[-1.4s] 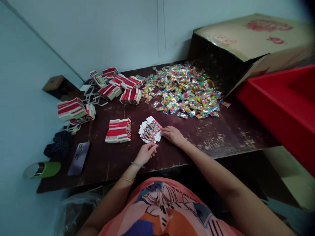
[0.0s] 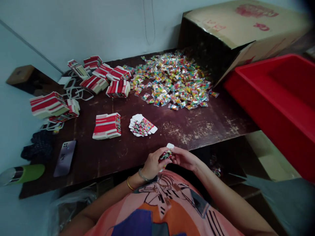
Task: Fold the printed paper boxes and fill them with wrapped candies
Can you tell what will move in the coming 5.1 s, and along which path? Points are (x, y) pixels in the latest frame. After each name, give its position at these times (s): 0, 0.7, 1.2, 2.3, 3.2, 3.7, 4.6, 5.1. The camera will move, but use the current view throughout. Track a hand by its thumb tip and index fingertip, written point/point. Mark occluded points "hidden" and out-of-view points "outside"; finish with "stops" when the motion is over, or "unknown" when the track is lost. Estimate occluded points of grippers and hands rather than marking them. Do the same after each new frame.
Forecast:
colorful printed paper box: (167, 155) (160, 172) (158, 170) (169, 144) (164, 147) (159, 150) hidden hidden
colorful printed paper box: hidden hidden hidden hidden hidden hidden (144, 124) (154, 140)
left hand: (169, 159)/(169, 150) (159, 164)/(165, 155) (159, 168)/(165, 154) (172, 148)/(172, 139) (163, 144)/(167, 143) (164, 149)/(167, 143) (143, 141)/(145, 140) (155, 138)/(156, 135)
right hand: (171, 151)/(168, 150) (161, 159)/(160, 167) (166, 162)/(157, 158) (172, 132)/(173, 130) (164, 146)/(162, 142) (165, 144)/(160, 142) (147, 129)/(147, 119) (160, 142)/(157, 134)

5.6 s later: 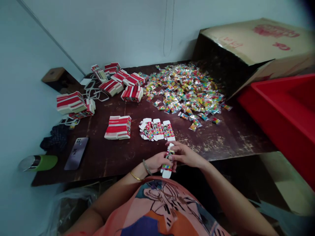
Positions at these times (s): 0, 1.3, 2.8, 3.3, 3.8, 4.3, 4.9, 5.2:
colorful printed paper box: (168, 162) (169, 163) (167, 177) (159, 178) (166, 151) (171, 160) stops
clear-wrapped candy packet: (195, 125) (195, 125) (195, 125) (194, 127) (183, 159) (175, 151) hidden hidden
left hand: (174, 165)/(175, 162) (179, 173)/(177, 166) (167, 175)/(172, 162) (158, 175)/(163, 166) (169, 155)/(168, 149) (175, 168)/(177, 155) (171, 153)/(177, 156) (172, 153)/(176, 152)
right hand: (169, 158)/(170, 159) (170, 165)/(171, 170) (170, 171)/(165, 168) (192, 132)/(191, 125) (186, 166)/(182, 159) (178, 149)/(177, 150) (177, 156)/(174, 150) (175, 156)/(168, 152)

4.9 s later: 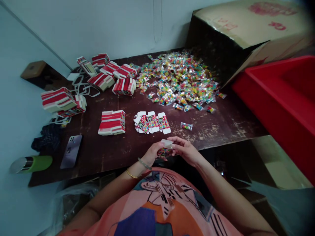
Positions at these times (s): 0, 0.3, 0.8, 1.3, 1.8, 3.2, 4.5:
colorful printed paper box: (163, 123) (163, 123) (163, 123) (163, 123) (170, 145) (167, 170) (163, 168)
left hand: (165, 144)/(172, 146) (167, 144)/(171, 143) (170, 148)/(174, 144) (163, 140)/(165, 140) (164, 152)/(169, 158) (167, 163)/(169, 163) (164, 166)/(167, 151)
right hand: (172, 146)/(168, 140) (169, 146)/(163, 143) (172, 148)/(168, 142) (183, 142)/(181, 134) (179, 162)/(173, 157) (170, 163)/(168, 158) (177, 148)/(168, 145)

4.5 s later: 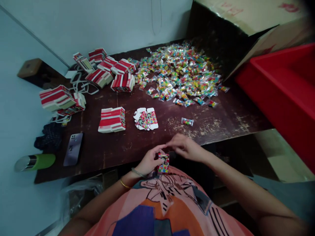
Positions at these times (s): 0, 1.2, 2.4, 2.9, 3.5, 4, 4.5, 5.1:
colorful printed paper box: (164, 163) (162, 149) (166, 148) (166, 150) (195, 151) hidden hidden hidden
colorful printed paper box: (152, 118) (152, 118) (152, 118) (152, 118) (152, 118) (150, 118) (163, 142) (168, 153)
clear-wrapped candy packet: (187, 121) (165, 144) hidden hidden hidden hidden hidden hidden
left hand: (165, 161)/(168, 146) (169, 156)/(169, 148) (171, 150)/(174, 145) (170, 152)/(173, 148) (168, 148)/(171, 141) (151, 139)/(153, 138) (165, 144)/(166, 138) (175, 155)/(171, 150)
right hand: (177, 143)/(169, 140) (167, 145)/(165, 147) (172, 144)/(169, 141) (172, 145)/(170, 144) (202, 143)/(197, 141) (153, 129)/(149, 121) (163, 143)/(161, 137) (170, 150)/(169, 150)

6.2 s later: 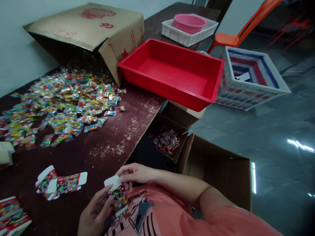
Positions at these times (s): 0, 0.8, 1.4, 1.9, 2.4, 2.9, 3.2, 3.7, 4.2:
colorful printed paper box: (118, 195) (101, 217) outside (71, 198) (77, 206) (66, 213) (72, 211) (68, 221) hidden
colorful printed paper box: (68, 184) (68, 184) (68, 184) (68, 184) (68, 184) (68, 184) (68, 184) (68, 184) (68, 190)
clear-wrapped candy packet: hidden hidden (91, 129) (92, 169) (77, 187) hidden hidden hidden hidden
left hand: (113, 198)/(111, 189) (101, 211)/(110, 184) outside/(93, 217) (84, 197)/(84, 184) (94, 200)/(95, 188) (67, 201)/(95, 188) (84, 198)/(95, 187) (79, 201)/(96, 186) (52, 209)/(68, 198)
right hand: (119, 183)/(115, 181) (100, 203)/(98, 203) (91, 141)/(88, 131) (100, 188)/(91, 171) (79, 192)/(77, 188) (81, 186)/(85, 182) (79, 201)/(78, 199) (80, 200)/(75, 199) (130, 152)/(132, 148)

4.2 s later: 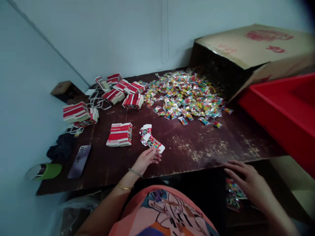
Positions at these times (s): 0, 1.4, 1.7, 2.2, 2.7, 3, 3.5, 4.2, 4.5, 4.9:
colorful printed paper box: (155, 144) (169, 173) (174, 185) (168, 188) (167, 187) (158, 183) (167, 163) (167, 168) (171, 172) (166, 169)
clear-wrapped candy packet: (216, 124) (216, 124) (216, 124) (216, 124) (216, 124) (218, 123) (176, 159) hidden hidden hidden
left hand: (157, 151)/(160, 151) (173, 169)/(169, 165) (173, 181)/(173, 173) (168, 179)/(171, 166) (168, 183)/(171, 164) (154, 180)/(162, 168) (168, 169)/(171, 160) (166, 161)/(173, 163) (172, 169)/(176, 170) (168, 162)/(175, 164)
right hand: (223, 169)/(220, 164) (177, 169)/(176, 163) (180, 175)/(178, 173) (171, 175)/(172, 185) (173, 181)/(165, 176) (213, 128)/(211, 123) (181, 159)/(178, 158) (174, 159)/(171, 156) (170, 171)/(169, 165) (171, 163)/(166, 161)

